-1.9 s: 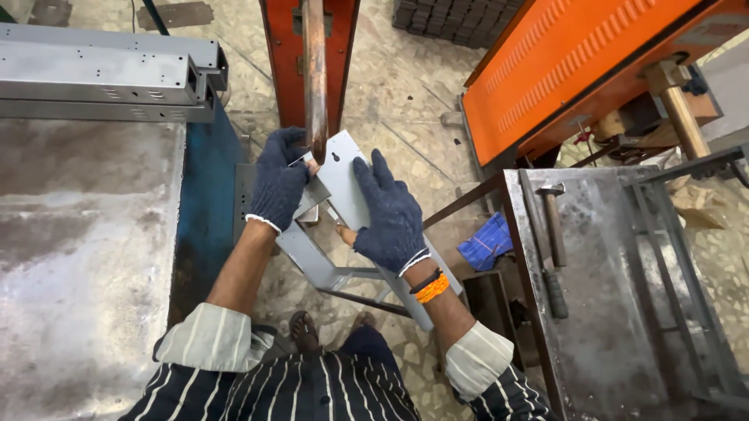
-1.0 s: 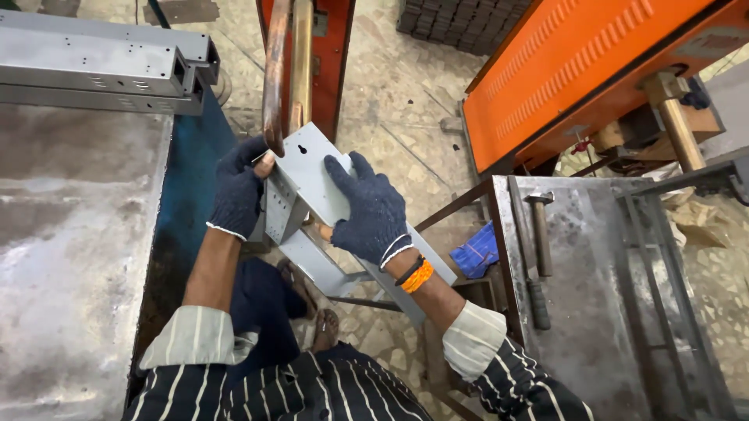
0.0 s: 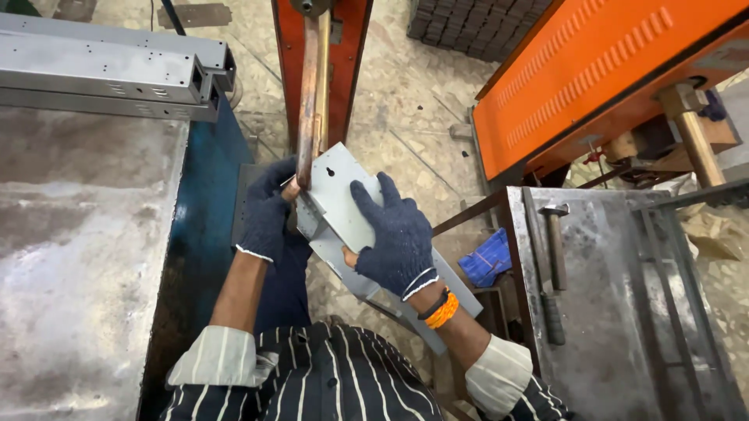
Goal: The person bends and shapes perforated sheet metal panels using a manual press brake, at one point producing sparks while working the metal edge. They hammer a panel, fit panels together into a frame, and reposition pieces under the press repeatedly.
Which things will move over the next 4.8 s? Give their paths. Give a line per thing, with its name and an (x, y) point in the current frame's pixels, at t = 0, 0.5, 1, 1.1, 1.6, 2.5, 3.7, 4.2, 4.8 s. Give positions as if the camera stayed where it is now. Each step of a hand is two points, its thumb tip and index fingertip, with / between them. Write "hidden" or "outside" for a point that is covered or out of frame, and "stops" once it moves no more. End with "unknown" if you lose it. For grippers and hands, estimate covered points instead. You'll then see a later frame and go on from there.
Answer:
left hand: (301, 183)/(297, 163) (297, 180)/(305, 167) (294, 174)/(300, 164) (295, 175)/(301, 166) (299, 174)/(302, 164) (302, 183)/(301, 164) (321, 196)/(298, 167) (321, 201)/(298, 168) (325, 184)/(293, 157)
right hand: (349, 254)/(354, 184) (344, 255)/(352, 187) (337, 251)/(346, 184) (338, 250)/(346, 184) (338, 250)/(347, 183) (340, 248)/(348, 182) (338, 247)/(347, 183) (335, 251)/(346, 186) (329, 244)/(338, 177)

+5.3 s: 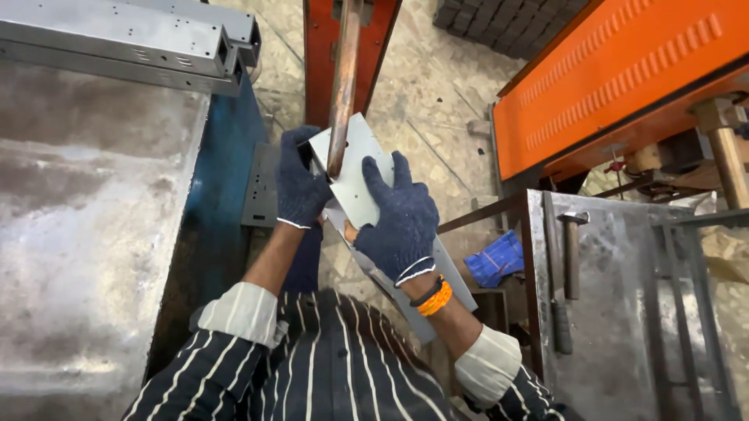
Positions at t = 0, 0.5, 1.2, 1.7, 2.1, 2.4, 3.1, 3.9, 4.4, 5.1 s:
grey sheet metal frame: (369, 218) (380, 221) (400, 206) (396, 217) (393, 219) (385, 230) (375, 238) (360, 238) (373, 282) (379, 296)
left hand: (349, 167)/(315, 134) (361, 187)/(322, 145) (363, 182)/(317, 158) (365, 201)/(323, 167) (367, 197)/(327, 157) (357, 198)/(329, 159) (359, 201)/(323, 152) (348, 199)/(339, 152) (353, 265)/(338, 204) (296, 234)/(304, 240)
right hand: (348, 225)/(367, 161) (373, 234)/(377, 165) (389, 220)/(376, 159) (384, 234)/(382, 172) (380, 231)/(384, 171) (369, 241)/(380, 180) (357, 250)/(373, 187) (350, 238)/(392, 167) (362, 291)/(398, 222) (375, 314)/(413, 240)

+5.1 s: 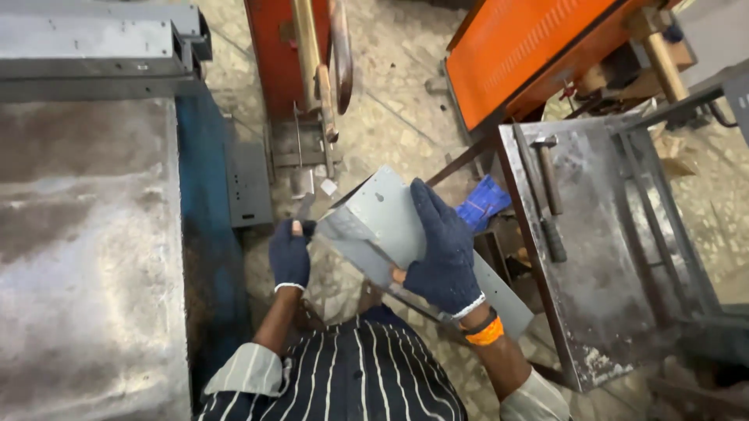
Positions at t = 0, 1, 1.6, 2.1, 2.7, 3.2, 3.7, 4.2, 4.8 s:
grey sheet metal frame: (398, 246) (369, 220) (304, 227) (322, 235) (331, 250) (309, 282) (314, 310) (310, 264) (290, 222)
small flat metal strip: (304, 209) hidden (388, 234) (394, 197) (326, 198) (270, 199) (274, 215) (259, 182) (243, 128)
left hand: (297, 221)/(304, 226) (308, 185)/(307, 189) (382, 225)/(373, 199) (370, 229)/(373, 201) (166, 185)/(177, 190) (268, 213)/(276, 224) (275, 234)/(279, 241) (256, 197)/(262, 213) (238, 148)/(250, 161)
right hand: (397, 265)/(419, 187) (506, 213)/(546, 134) (381, 248)/(387, 233) (358, 258)/(362, 239) (364, 270)/(373, 253) (392, 266)/(394, 251) (380, 251)/(372, 239) (350, 247)/(362, 166) (325, 202)/(341, 115)

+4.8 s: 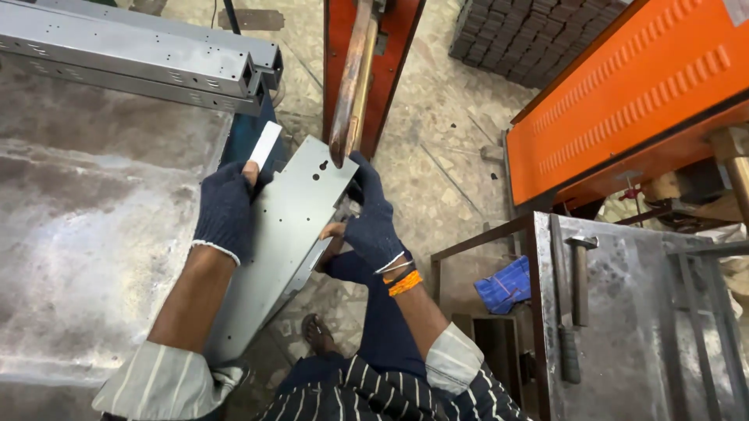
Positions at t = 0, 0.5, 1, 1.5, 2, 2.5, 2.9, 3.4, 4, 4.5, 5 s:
grey sheet metal frame: (279, 246) (285, 233) (287, 237) (275, 255) (284, 247) (289, 247) (287, 244) (294, 238) (289, 247) (281, 255) (281, 252)
small flat metal strip: (263, 147) (272, 131) (276, 154) (303, 225) (386, 194) (366, 168) (354, 154) (351, 149) hidden hidden hidden
left hand: (253, 165)/(263, 178) (263, 149)/(272, 165) (266, 170)/(278, 183) (285, 227)/(294, 219) (305, 200)/(278, 152) (300, 191)/(282, 162) (304, 188)/(285, 162) (306, 183)/(286, 160) (302, 183)/(289, 159) (297, 183)/(290, 158) (294, 183)/(288, 157)
right hand: (315, 236)/(355, 156) (320, 211)/(352, 146) (324, 216)/(361, 150) (322, 236)/(338, 205) (392, 206)/(392, 203) (381, 182)/(375, 162) (365, 156)/(357, 147) (358, 145)/(346, 143) (320, 198)/(349, 148) (324, 193)/(349, 151) (325, 193)/(349, 151)

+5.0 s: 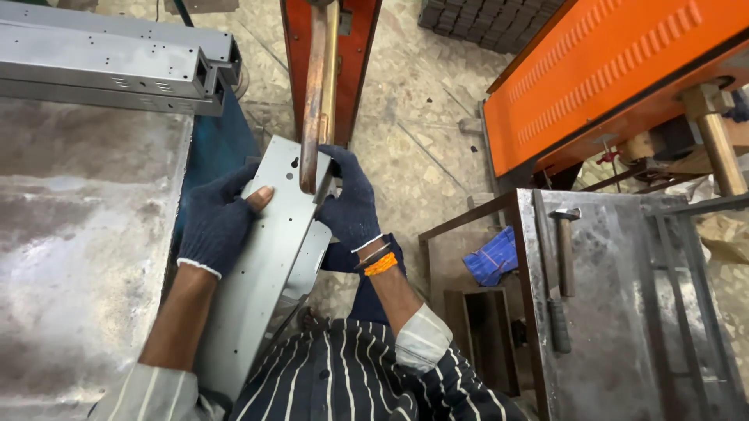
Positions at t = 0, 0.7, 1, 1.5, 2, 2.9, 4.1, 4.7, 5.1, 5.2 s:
grey sheet metal frame: (263, 267) (263, 266) (262, 268) (263, 267) (263, 270) (262, 270) (257, 264) (269, 252) (268, 254) (269, 261)
left hand: (267, 193)/(257, 166) (270, 194)/(259, 171) (269, 194)/(257, 171) (270, 196)/(256, 172) (269, 197)/(257, 176) (264, 198)/(257, 174) (263, 204)/(255, 182) (272, 186)/(260, 166) (274, 192)/(265, 168) (275, 193)/(265, 169)
right hand: (301, 199)/(321, 153) (316, 203)/(324, 151) (325, 167)/(320, 155) (328, 165)/(322, 156) (329, 179)/(323, 158) (304, 211)/(324, 160) (306, 221)/(323, 168) (312, 196)/(327, 147) (318, 199)/(328, 155) (320, 199)/(331, 156)

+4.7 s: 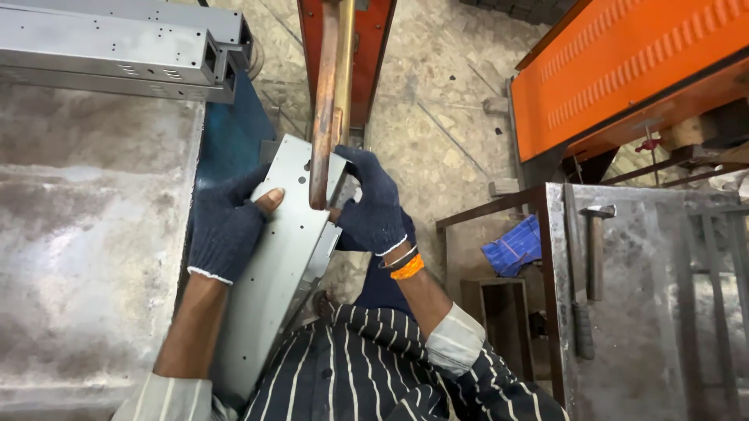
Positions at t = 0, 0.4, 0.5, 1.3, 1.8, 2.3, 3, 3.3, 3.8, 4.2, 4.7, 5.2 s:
grey sheet metal frame: (275, 263) (275, 265) (275, 272) (277, 277) (281, 276) (282, 271) (342, 294) (402, 275) (433, 275) (442, 283) (444, 288) (443, 295)
small flat metal strip: hidden hidden hidden (375, 156) (294, 226) (264, 217) (325, 259) (389, 242) (422, 220) (431, 223) (438, 230) (438, 238)
hammer: (596, 250) (596, 250) (596, 250) (596, 250) (596, 250) (596, 250) (596, 250) (598, 239) (617, 227) (602, 287) (594, 287) (581, 292)
left hand: (280, 193)/(267, 169) (281, 198)/(273, 171) (282, 200)/(273, 172) (274, 207)/(246, 172) (290, 227)/(287, 227) (268, 202)/(258, 208) (334, 237)/(321, 260) (400, 226)/(383, 248) (426, 197)/(419, 213) (430, 202)/(429, 220) (440, 207)/(436, 226) (438, 217)/(434, 234)
right hand: (322, 203)/(339, 151) (329, 206)/(340, 159) (331, 206)/(343, 160) (392, 179)/(390, 173) (311, 244)/(317, 244) (453, 235)/(453, 235) (543, 230)/(547, 225) (579, 255)/(594, 258) (584, 227)/(571, 241) (540, 255)/(527, 260) (534, 248)/(519, 260) (535, 247)/(515, 266)

